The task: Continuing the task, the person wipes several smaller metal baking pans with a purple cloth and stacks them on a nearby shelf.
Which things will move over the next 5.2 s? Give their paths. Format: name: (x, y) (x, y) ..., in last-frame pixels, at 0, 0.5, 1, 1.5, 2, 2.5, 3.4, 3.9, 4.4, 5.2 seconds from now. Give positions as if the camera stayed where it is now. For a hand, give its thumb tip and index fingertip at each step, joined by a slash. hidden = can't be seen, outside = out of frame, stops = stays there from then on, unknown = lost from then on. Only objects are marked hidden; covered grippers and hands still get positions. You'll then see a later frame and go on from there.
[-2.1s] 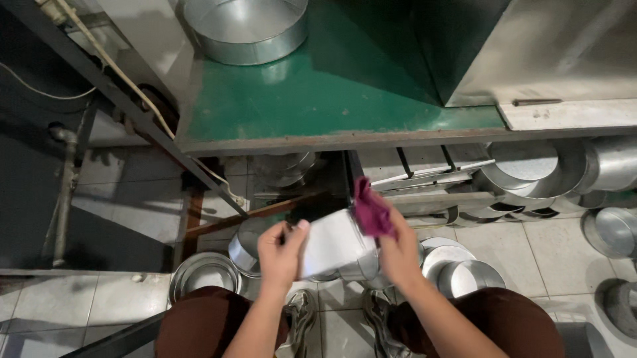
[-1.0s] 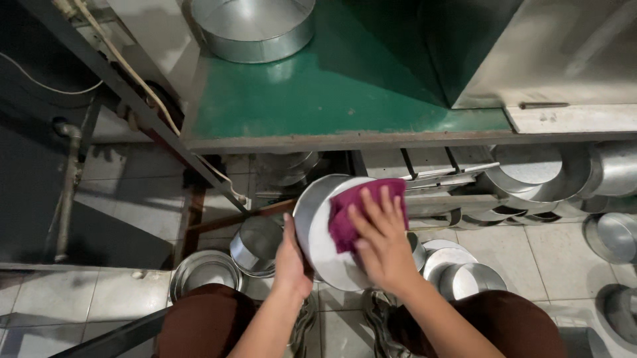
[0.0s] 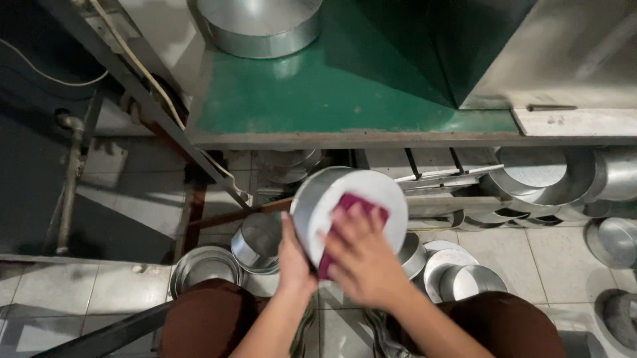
purple cloth: (351, 227) (342, 241) (401, 211) (410, 186) outside outside outside (396, 200) (405, 197) (437, 226)
wide round metal baking pan: (349, 221) (347, 223) (345, 206) (338, 185) outside outside outside outside (263, 15) (263, 15)
left hand: (285, 215)/(314, 212) (279, 212)/(311, 215) (282, 221)/(283, 201) (328, 263)/(246, 156) (265, 18)/outside outside (266, 29)/outside (262, 24)/outside (368, 210)/(351, 181) (404, 208)/(401, 201)
right hand: (327, 269)/(319, 234) (317, 295)/(306, 251) (409, 190)/(401, 179) (420, 165)/(422, 153) outside outside outside (426, 184)/(412, 179) (446, 180)/(413, 169) (463, 214)/(443, 210)

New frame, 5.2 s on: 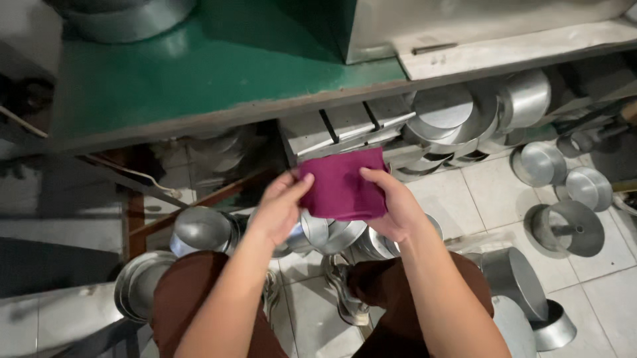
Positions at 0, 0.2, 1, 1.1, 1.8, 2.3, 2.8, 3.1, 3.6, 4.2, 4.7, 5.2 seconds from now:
purple cloth: (343, 185) (328, 205) (440, 141) (451, 143) (452, 143) (437, 149) (425, 149) (424, 148) (421, 148) (423, 148) (421, 151) (402, 148)
small shiny metal baking pan: (201, 233) (201, 233) (201, 233) (201, 233) (201, 233) (197, 232) (199, 235) (198, 230) (328, 223) (324, 227) (323, 233) (323, 233)
left hand: (312, 174)/(312, 167) (307, 170)/(307, 161) (308, 297)/(313, 284) (307, 302)/(311, 293) (306, 273)/(305, 273) (220, 249)/(213, 223) (211, 259)/(209, 259) (230, 243)/(222, 239) (334, 267)/(341, 253) (331, 268)/(334, 257) (304, 241)/(295, 249) (224, 252)/(222, 247)
right hand: (359, 169)/(344, 168) (415, 158)/(348, 179) (459, 135)/(457, 132) (468, 134)/(463, 127) (476, 131)/(466, 136) (458, 138)/(453, 127) (444, 138)/(441, 128) (444, 137)/(440, 127) (437, 136)/(427, 122) (441, 136)/(438, 128) (438, 140)/(432, 128) (418, 136)/(411, 127)

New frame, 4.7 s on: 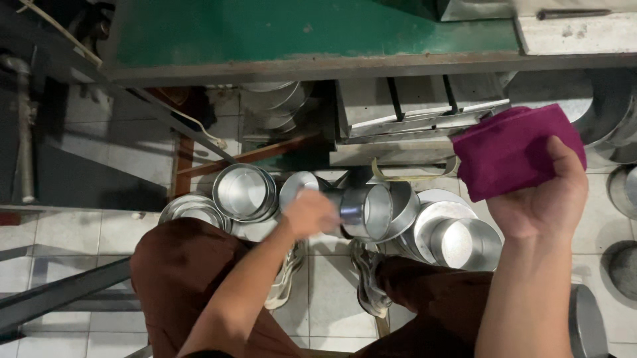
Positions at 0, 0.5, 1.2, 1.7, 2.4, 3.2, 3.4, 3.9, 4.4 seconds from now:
purple cloth: (517, 150) (492, 142) (459, 161) (381, 223) (361, 223) (399, 206) (403, 204) (392, 197) (413, 198)
deep round metal baking pan: (244, 192) (243, 189) (251, 187) (300, 213) (276, 199) (321, 136) (326, 118) (314, 121) (269, 197)
small round metal baking pan: (241, 191) (242, 189) (252, 183) (316, 173) (301, 163) (241, 189) stops
left hand: (342, 219)/(331, 225) (262, 208)/(261, 203) (269, 181)/(270, 184) (343, 215)/(340, 210) (317, 221)/(303, 216) (246, 213)/(245, 216) (248, 214)/(251, 214) (269, 183)/(268, 167) (349, 192)/(342, 192)
right hand: (548, 141)/(542, 123) (520, 130)/(511, 118) (461, 149)/(453, 144) (359, 180)/(383, 155) (351, 183)/(363, 160) (396, 164)/(412, 149) (408, 166)/(402, 155) (386, 155)/(397, 148) (455, 147)/(411, 159)

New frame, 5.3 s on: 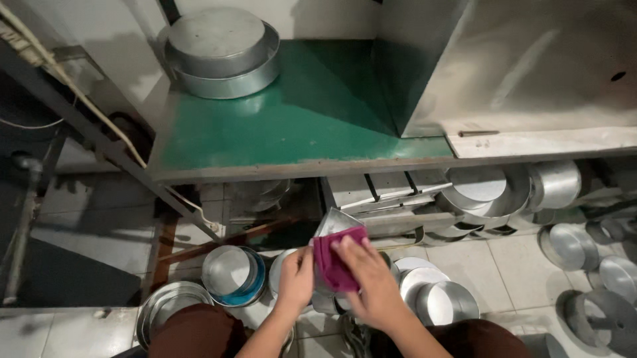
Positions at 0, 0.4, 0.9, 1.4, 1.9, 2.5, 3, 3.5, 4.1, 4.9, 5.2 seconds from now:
purple cloth: (338, 258) (340, 255) (360, 233) (335, 263) (337, 263) (329, 260) (342, 263) (336, 275) (370, 238) (345, 241) (359, 297)
deep round metal baking pan: (335, 244) (328, 273) (334, 265) (333, 260) (331, 255) (327, 255) (335, 259) (324, 248) (334, 263) (331, 273) (331, 263)
left hand: (310, 247)/(310, 267) (315, 252)/(304, 277) (311, 249)/(295, 278) (307, 243)/(301, 273) (302, 240)/(302, 269) (276, 235)/(300, 240) (283, 237)/(301, 243) (271, 234)/(294, 241) (292, 238)/(303, 261) (312, 254)/(295, 283) (281, 243)/(285, 273)
right hand: (348, 285)/(340, 246) (339, 277)/(334, 249) (364, 246)/(360, 225) (319, 296)/(315, 262) (326, 298)/(318, 266) (324, 295)/(311, 269) (332, 276)/(328, 255) (318, 304)/(317, 268) (367, 255)/(384, 223) (355, 258)/(350, 233) (367, 257)/(353, 250)

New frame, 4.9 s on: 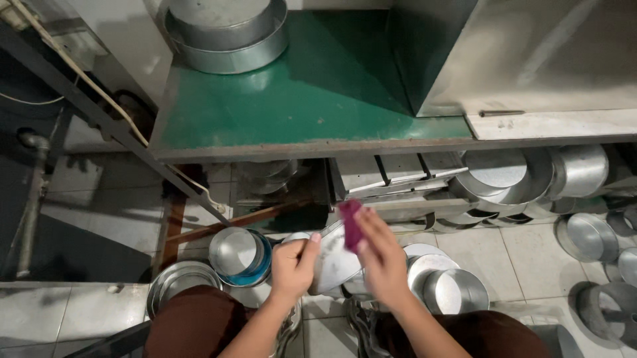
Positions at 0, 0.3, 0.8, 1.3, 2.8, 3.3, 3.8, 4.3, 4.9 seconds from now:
purple cloth: (351, 225) (364, 282) (393, 234) (360, 229) (357, 229) (349, 240) (344, 233) (369, 237) (359, 226)
deep round metal baking pan: (335, 257) (337, 246) (347, 245) (330, 254) (325, 241) (328, 234) (323, 240) (333, 242) (341, 242)
left hand: (317, 237)/(299, 265) (285, 225)/(289, 255) (301, 222)/(308, 221) (321, 238)/(308, 246) (327, 236)/(307, 253) (324, 231)/(313, 241) (322, 231)/(305, 248) (314, 232)/(294, 250) (295, 219)/(312, 223)
right hand: (361, 242)/(357, 216) (374, 241)/(360, 234) (396, 219)/(385, 213) (363, 236)/(362, 207) (354, 244)/(370, 211) (322, 268)/(336, 230) (348, 258)/(348, 230) (379, 228)/(374, 207) (333, 265)/(341, 231)

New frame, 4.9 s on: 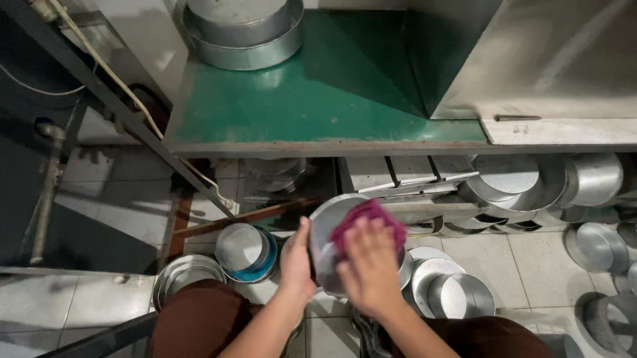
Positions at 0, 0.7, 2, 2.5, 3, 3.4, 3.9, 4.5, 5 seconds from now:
purple cloth: (368, 228) (364, 238) (372, 238) (384, 232) (350, 239) (333, 255) (339, 252) (379, 237) (404, 270)
deep round metal baking pan: (348, 244) (346, 244) (337, 236) (353, 246) (335, 229) (339, 229) (336, 229) (350, 250) (345, 241)
left hand: (304, 218)/(320, 224) (303, 218)/(325, 229) (292, 213)/(312, 230) (313, 222)/(323, 248) (282, 212)/(306, 214) (284, 216)/(311, 213) (281, 215)/(307, 209) (318, 228)/(311, 259) (291, 223)/(326, 226)
right hand: (341, 266)/(350, 232) (357, 246)/(364, 213) (365, 245)/(389, 212) (396, 224)/(383, 207) (333, 277)/(339, 241) (314, 292)/(310, 264) (320, 288)/(322, 257) (383, 252)/(376, 227) (404, 222)/(378, 227)

